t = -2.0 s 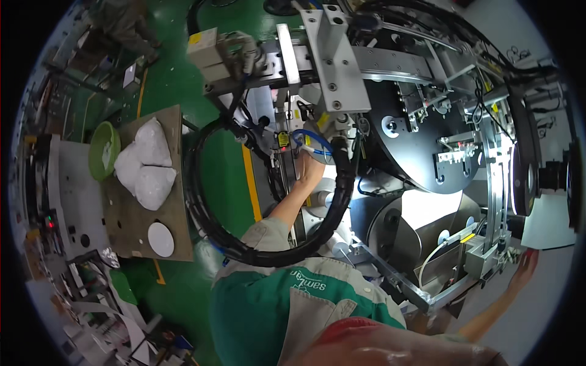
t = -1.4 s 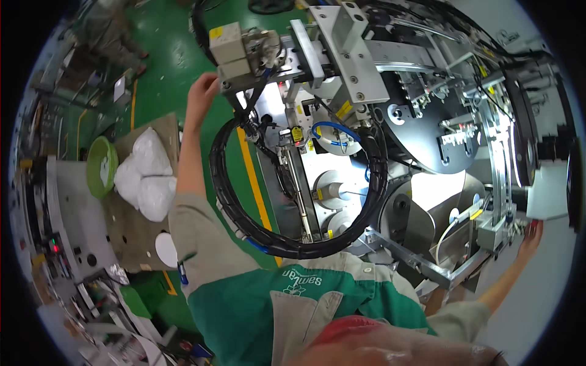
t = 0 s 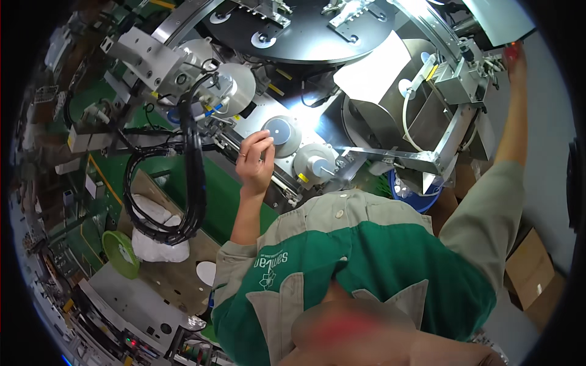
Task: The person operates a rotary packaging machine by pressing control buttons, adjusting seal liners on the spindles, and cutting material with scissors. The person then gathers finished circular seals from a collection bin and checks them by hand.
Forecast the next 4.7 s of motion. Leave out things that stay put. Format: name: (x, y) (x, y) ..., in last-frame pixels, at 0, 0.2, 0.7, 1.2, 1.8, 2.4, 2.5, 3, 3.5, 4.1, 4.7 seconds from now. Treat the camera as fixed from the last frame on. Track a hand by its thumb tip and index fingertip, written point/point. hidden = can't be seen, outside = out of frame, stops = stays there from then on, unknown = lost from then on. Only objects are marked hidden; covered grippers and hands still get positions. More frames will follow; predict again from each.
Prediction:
pair of round seals: (407, 89) (407, 89) (407, 89) (407, 89) (397, 83) (372, 82) (367, 82) (339, 82) (340, 81) (374, 71) (401, 92)
left hand: (270, 141)/(270, 138) (275, 136)/(276, 133) (269, 136)/(272, 133) (272, 137)/(280, 129) (387, 80)/(383, 77) (413, 57)/(410, 61) (409, 57)/(405, 60) (324, 88)/(328, 92) (324, 88)/(326, 91) (368, 75)/(365, 68) (356, 138)/(358, 125)

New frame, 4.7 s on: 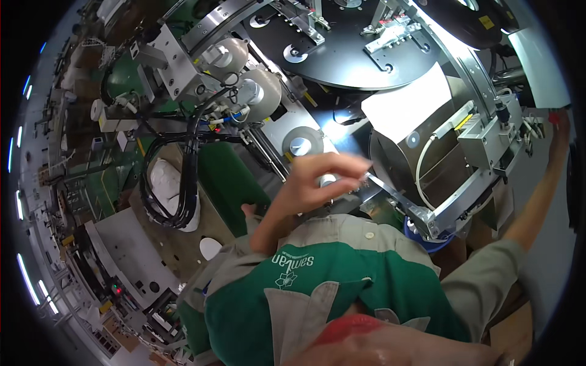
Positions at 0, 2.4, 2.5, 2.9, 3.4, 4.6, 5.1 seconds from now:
left hand: (354, 178)/(359, 165) (342, 249)/(341, 247) (351, 249)/(350, 246) (359, 239)/(358, 236) (366, 223)/(367, 219) (327, 219)/(327, 215) (267, 185)/(263, 180)

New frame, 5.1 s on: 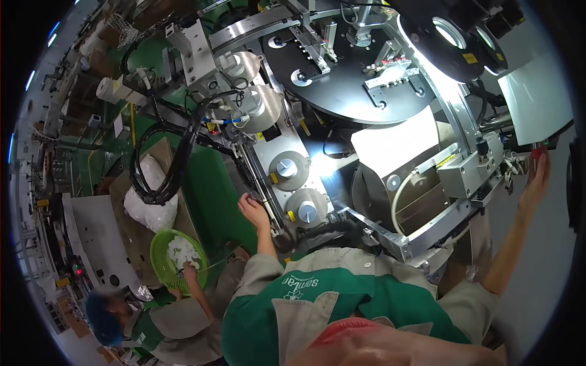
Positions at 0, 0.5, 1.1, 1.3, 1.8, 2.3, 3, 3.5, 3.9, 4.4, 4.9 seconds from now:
left hand: (250, 200)/(246, 194) (249, 195)/(247, 188) (249, 194)/(247, 187) (248, 194)/(246, 187) (247, 195)/(244, 187) (245, 195)/(242, 188) (230, 103)/(231, 101) (227, 101)/(229, 101) (230, 101)/(232, 100) (207, 144)/(208, 137) (405, 158)/(403, 151)
right hand: (545, 157)/(543, 145) (548, 169)/(546, 160) (547, 168)/(546, 158) (546, 163)/(545, 153) (546, 162)/(545, 151) (545, 158)/(544, 145) (547, 163)/(544, 152) (547, 168)/(545, 157) (548, 170)/(547, 157) (547, 152)/(547, 141) (542, 153)/(545, 144)

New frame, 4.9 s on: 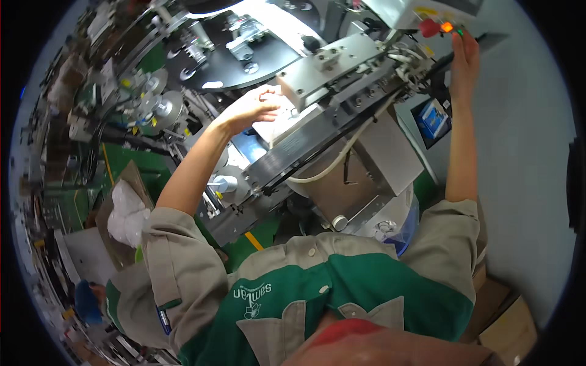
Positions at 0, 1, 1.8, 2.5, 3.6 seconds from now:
round foil seal: hidden (207, 109) (237, 226) (247, 219) hidden
round foil seal: hidden (216, 124) (240, 239) (232, 233) hidden
left hand: (278, 104)/(279, 99) (209, 109)/(216, 113) (231, 231)/(239, 233) (233, 236)/(227, 223) (236, 293)/(237, 278)
right hand: (457, 38)/(461, 31) (480, 74)/(478, 57) (243, 224)/(246, 220) (256, 220)/(257, 224) (339, 314)/(338, 313)

